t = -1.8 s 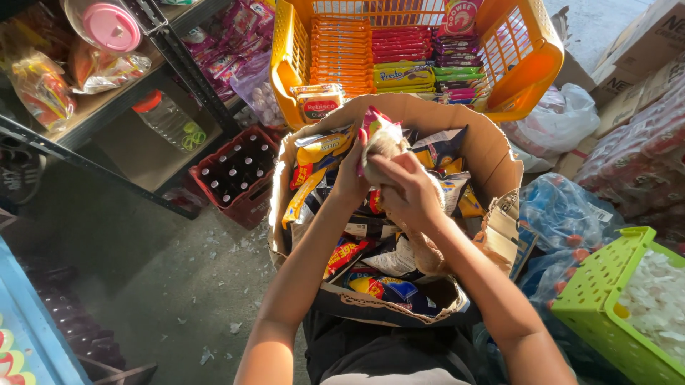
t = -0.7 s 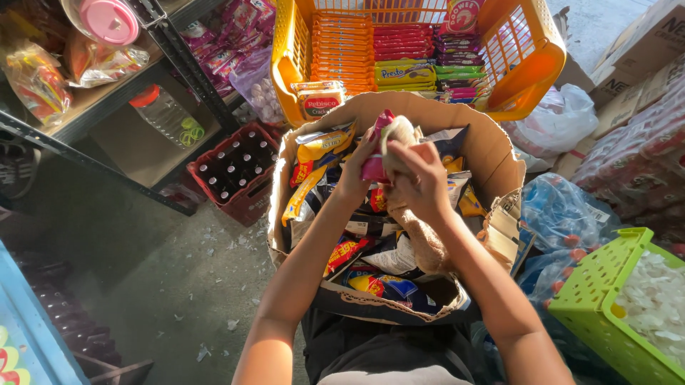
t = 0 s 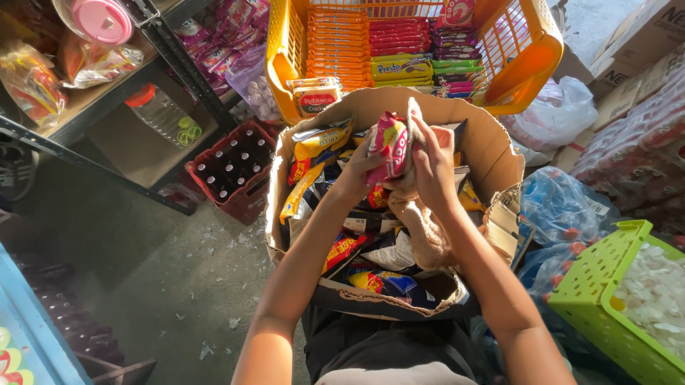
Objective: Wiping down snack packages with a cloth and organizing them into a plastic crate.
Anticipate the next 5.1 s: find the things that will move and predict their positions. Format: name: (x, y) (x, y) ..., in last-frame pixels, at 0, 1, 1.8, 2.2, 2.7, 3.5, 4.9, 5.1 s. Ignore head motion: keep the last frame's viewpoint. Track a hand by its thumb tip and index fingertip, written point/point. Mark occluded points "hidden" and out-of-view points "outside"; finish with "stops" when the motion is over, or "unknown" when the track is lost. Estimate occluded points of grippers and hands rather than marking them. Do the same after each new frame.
pink Doowee snack packet: (390, 148) (395, 149) (383, 137) (391, 141) (390, 140) (399, 164) (405, 146) (406, 151)
beige cloth: (421, 212) (420, 208) (402, 207) (416, 213) (418, 211) (426, 244) (422, 234) (422, 234)
left hand: (382, 156)/(393, 127) (408, 166)/(399, 130) (401, 157)/(385, 128) (408, 162)/(387, 130) (403, 163)/(383, 131) (398, 185)/(392, 132) (399, 163)/(379, 121) (395, 164)/(383, 127)
right hand: (416, 156)/(412, 120) (425, 152)/(426, 121) (412, 169)/(400, 145) (420, 163)/(414, 136) (425, 162)/(415, 137) (403, 178)/(406, 141) (436, 145)/(434, 125) (430, 153)/(434, 115)

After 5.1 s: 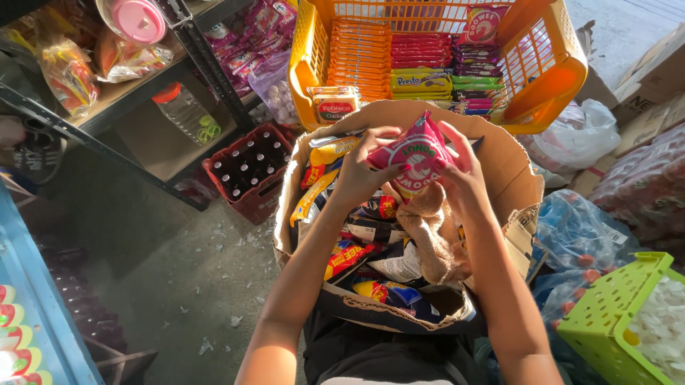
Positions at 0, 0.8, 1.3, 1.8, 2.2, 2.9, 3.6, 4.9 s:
pink Doowee snack packet: (417, 156) (415, 148) (417, 172) (410, 182) (414, 187) (433, 186) (408, 154) (473, 52)
left hand: (406, 168)/(396, 132) (404, 167)/(394, 135) (401, 168)/(399, 146) (407, 170)/(402, 157) (400, 160)/(404, 163) (420, 168)/(420, 155) (395, 157)/(393, 147) (472, 67)/(457, 44)
right hand: (442, 160)/(448, 123) (435, 166)/(430, 142) (426, 173)/(434, 151) (430, 172)/(430, 167) (438, 164)/(438, 167) (456, 153)/(452, 164) (420, 171)/(419, 156) (483, 58)/(489, 47)

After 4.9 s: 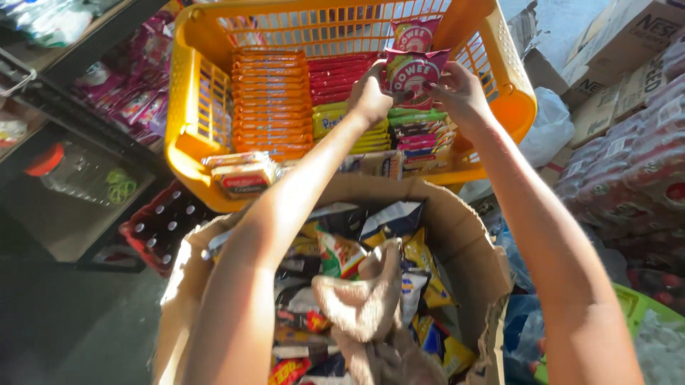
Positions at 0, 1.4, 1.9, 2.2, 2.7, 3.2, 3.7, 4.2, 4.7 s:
left hand: (415, 95)/(395, 67) (412, 93)/(395, 86) (406, 101)/(387, 95) (404, 95)/(400, 85) (398, 97)/(395, 83) (405, 95)/(402, 90) (401, 108)/(402, 94) (392, 99)/(392, 91) (394, 114)/(390, 109)
right hand: (425, 85)/(431, 70) (425, 85)/(429, 74) (433, 87)/(439, 71) (432, 84)/(432, 70) (433, 88)/(433, 83) (440, 80)/(439, 74) (436, 82)/(436, 75) (449, 76)/(451, 65) (445, 86)/(451, 69)

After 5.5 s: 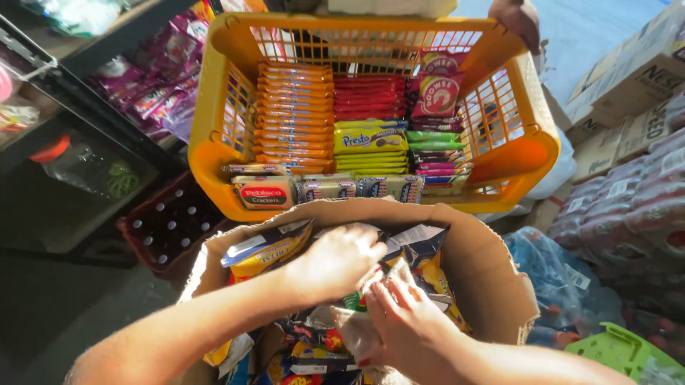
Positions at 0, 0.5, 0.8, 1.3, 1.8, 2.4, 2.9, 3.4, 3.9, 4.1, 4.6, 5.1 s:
beige cloth: (366, 326) (418, 338) (418, 287) (429, 247) (446, 250) (438, 251) (445, 249) (445, 247) (445, 241) (443, 238) (442, 242) (436, 239)
left hand: (375, 269)/(371, 257) (364, 283)/(361, 266) (346, 253)/(341, 242) (339, 228)/(329, 221) (324, 281)/(322, 292) (328, 276)/(328, 277) (326, 288)/(326, 286) (313, 288)/(314, 284) (309, 312)/(308, 309) (324, 307)/(321, 304) (327, 294)/(324, 292) (323, 298)/(321, 298)
right hand: (367, 355)/(373, 295) (407, 304)/(415, 293) (403, 241)/(412, 235) (450, 237)/(445, 204) (435, 248)/(485, 206) (440, 244)/(479, 204) (441, 247)/(471, 213) (445, 248)/(471, 216) (443, 242)/(474, 205) (441, 242)/(469, 206) (442, 242)/(467, 210) (433, 241)/(449, 209)

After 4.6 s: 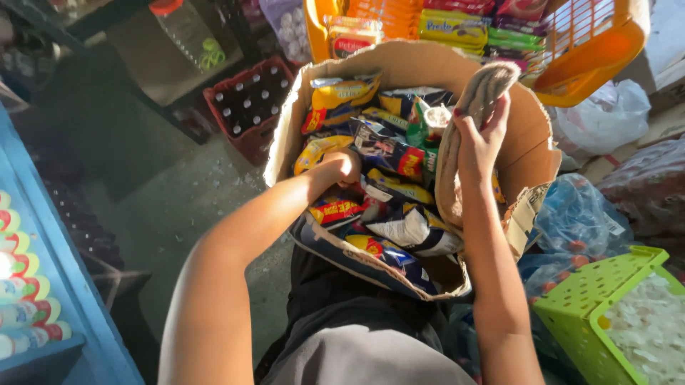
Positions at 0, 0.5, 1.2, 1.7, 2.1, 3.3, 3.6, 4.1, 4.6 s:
pink Doowee snack packet: hidden hidden (360, 187) (431, 63) (420, 44) (419, 123) (418, 109) (418, 120) (399, 112)
beige cloth: (460, 139) (456, 135) (458, 138) (451, 142) (458, 132) (417, 192) (409, 199) stops
left hand: (345, 182)/(342, 180) (342, 179)/(339, 179) (346, 162)/(341, 159) (428, 3)/(424, 20) (408, 2)/(431, 24) (430, 167)/(435, 67) (429, 153)/(430, 65) (434, 157)/(440, 68) (393, 96)/(399, 55)
right hand: (461, 111)/(491, 82) (453, 108)/(474, 82) (458, 106)/(485, 83) (482, 47)/(451, 39) (453, 27)/outside (447, 139)/(443, 120) (428, 161)/(417, 142) (435, 149)/(433, 127) (414, 162)/(407, 145)

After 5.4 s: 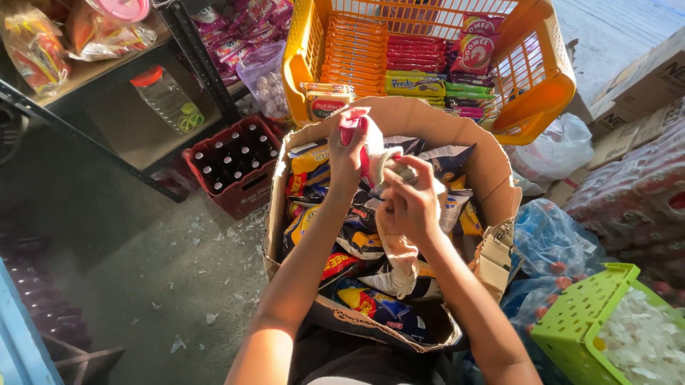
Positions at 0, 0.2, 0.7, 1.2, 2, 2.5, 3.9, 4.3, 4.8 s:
pink Doowee snack packet: (362, 142) (366, 141) (363, 137) (367, 145) (383, 145) (380, 144) (405, 152) (400, 154) (376, 140)
beige cloth: (396, 227) (398, 221) (399, 226) (398, 226) (407, 214) (401, 227) stops
left hand: (363, 121)/(365, 111) (374, 125)/(366, 112) (375, 122)/(366, 114) (327, 123)/(364, 113) (347, 125)/(373, 116) (360, 118)/(365, 124) (380, 128)/(364, 103) (404, 142)/(397, 124) (388, 134)/(385, 125)
right hand: (397, 186)/(384, 173) (403, 181)/(391, 170) (399, 187)/(386, 173) (387, 193)/(379, 176) (444, 157)/(441, 133) (398, 187)/(402, 169) (398, 178)/(418, 147) (394, 181)/(420, 149) (406, 183)/(404, 162)

